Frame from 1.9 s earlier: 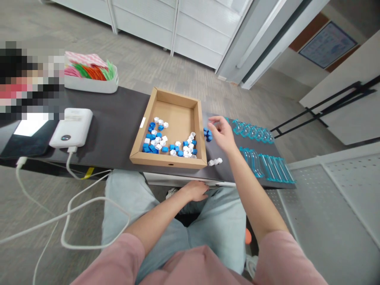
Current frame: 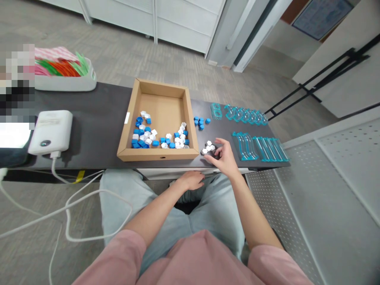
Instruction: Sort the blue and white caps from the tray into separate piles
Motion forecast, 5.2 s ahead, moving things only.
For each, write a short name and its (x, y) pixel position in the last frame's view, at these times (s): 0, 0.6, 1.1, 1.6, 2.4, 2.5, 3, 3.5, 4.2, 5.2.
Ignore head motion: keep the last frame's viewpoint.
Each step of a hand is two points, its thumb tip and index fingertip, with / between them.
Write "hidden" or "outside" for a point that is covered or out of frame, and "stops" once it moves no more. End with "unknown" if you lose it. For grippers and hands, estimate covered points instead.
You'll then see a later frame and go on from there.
blue cap: (148, 121) (149, 120) (185, 107) (209, 126) (192, 116) (191, 114) hidden hidden hidden hidden
white cap: (169, 136) (169, 136) (169, 136) (169, 136) (169, 136) (169, 136) (169, 136) (169, 136) (219, 124) (202, 144)
left hand: (203, 184)/(204, 181) (204, 184)/(205, 181) (204, 184)/(205, 180) (202, 184)/(203, 181) (159, 162)/(174, 150) (124, 140)/(133, 126) (107, 120)/(111, 118) (116, 122)/(117, 114) stops
right hand: (206, 154)/(213, 141) (152, 122)/(148, 119) (180, 110)/(184, 106) (206, 129)/(209, 124) (187, 117)/(185, 113) (186, 114)/(185, 111) (195, 105)/(191, 104) (172, 127)/(167, 125) (215, 126)/(213, 124) (194, 150)/(196, 137)

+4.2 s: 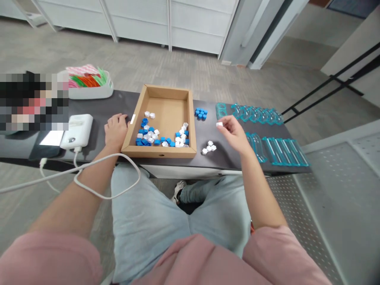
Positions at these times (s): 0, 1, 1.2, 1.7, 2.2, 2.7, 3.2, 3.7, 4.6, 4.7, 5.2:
white cap: (219, 124) (204, 144) hidden hidden hidden hidden hidden hidden hidden hidden hidden
white cap: (153, 116) (153, 116) (153, 116) (152, 115) (182, 100) (214, 144) (201, 144) hidden hidden hidden hidden
white cap: (147, 113) (147, 113) (147, 113) (147, 113) (147, 113) (147, 113) (147, 113) (147, 113) (158, 104) (185, 110) (218, 138)
right hand: (215, 126)/(215, 124) (196, 150)/(199, 138) (201, 146)/(204, 133) (155, 119)/(155, 116) (179, 104)/(178, 100) (213, 142)/(216, 142) (195, 146)/(195, 136) (202, 131)/(203, 128) (160, 104)/(155, 104) (185, 108)/(182, 110) (218, 137)/(216, 136)

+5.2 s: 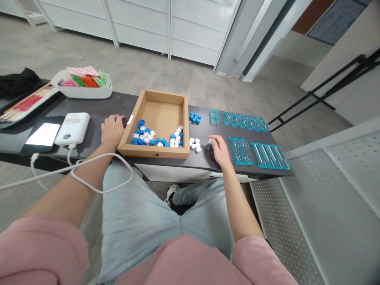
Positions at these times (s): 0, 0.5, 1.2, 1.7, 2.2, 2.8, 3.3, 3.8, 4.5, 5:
white cap: (210, 141) (203, 146) (195, 145) hidden hidden hidden hidden hidden hidden hidden
white cap: hidden (180, 128) (180, 128) (180, 128) (181, 131) (172, 132) (172, 114) (175, 120) (178, 127) (207, 126)
left hand: (123, 123)/(124, 118) (123, 123)/(122, 118) (122, 122)/(122, 118) (123, 123)/(123, 118) (127, 124)/(126, 117) (129, 124)/(127, 117) stops
right hand: (210, 140)/(208, 139) (200, 151)/(202, 143) (189, 149)/(189, 138) (195, 142)/(197, 134) (177, 133)/(175, 129) (172, 131)/(170, 131) (170, 115)/(171, 111) (171, 131)/(167, 127) (177, 129)/(174, 128) (201, 127)/(203, 125)

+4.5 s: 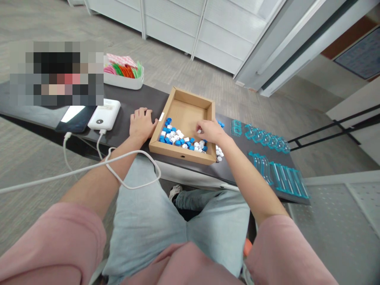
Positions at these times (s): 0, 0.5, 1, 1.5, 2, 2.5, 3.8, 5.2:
white cap: (199, 131) (231, 137) (226, 151) (223, 152) (220, 152) hidden hidden hidden
blue cap: hidden (206, 141) (206, 141) (206, 141) (206, 141) (206, 141) (227, 135) (219, 125)
right hand: (200, 133)/(196, 131) (228, 137)/(228, 135) (227, 149)/(224, 146) (214, 162)/(216, 146) (211, 159)/(214, 142) (206, 161)/(208, 142) (223, 134)/(228, 135) (212, 123)/(220, 117)

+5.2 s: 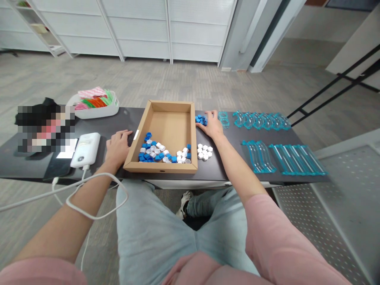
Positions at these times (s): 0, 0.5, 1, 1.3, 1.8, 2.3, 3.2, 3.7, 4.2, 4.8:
blue cap: (189, 146) (186, 142) (184, 139) (196, 127) (210, 127) (206, 124) hidden hidden hidden hidden
white cap: hidden hidden (174, 146) (174, 146) (174, 146) (174, 146) (174, 146) (172, 144) (223, 140) (216, 148)
right hand: (197, 122)/(204, 113) (184, 147)/(182, 146) (184, 142)/(181, 140) (195, 129)/(193, 124) (209, 131)/(207, 127) (204, 133)/(204, 132) (199, 127)/(197, 126) (176, 144)/(173, 145) (219, 140)/(220, 138) (217, 152)/(214, 143)

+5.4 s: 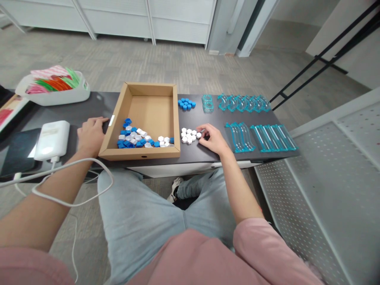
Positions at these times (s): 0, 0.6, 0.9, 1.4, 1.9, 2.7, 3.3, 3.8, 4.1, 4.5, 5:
blue cap: (128, 121) (128, 121) (128, 121) (138, 114) (163, 99) (192, 109) (191, 109) (191, 111) (190, 110) (188, 113) (188, 115)
blue cap: (125, 124) (125, 124) (125, 124) (138, 120) (153, 117) stops
right hand: (201, 140)/(195, 131) (191, 125)/(186, 121) (135, 121)/(132, 120) (141, 118)/(140, 116) (158, 103)/(168, 102) (188, 111)/(192, 110) (191, 117)/(188, 109) (190, 114)/(189, 111) (188, 111)/(188, 108) (187, 115)/(185, 113) (187, 118)/(184, 114)

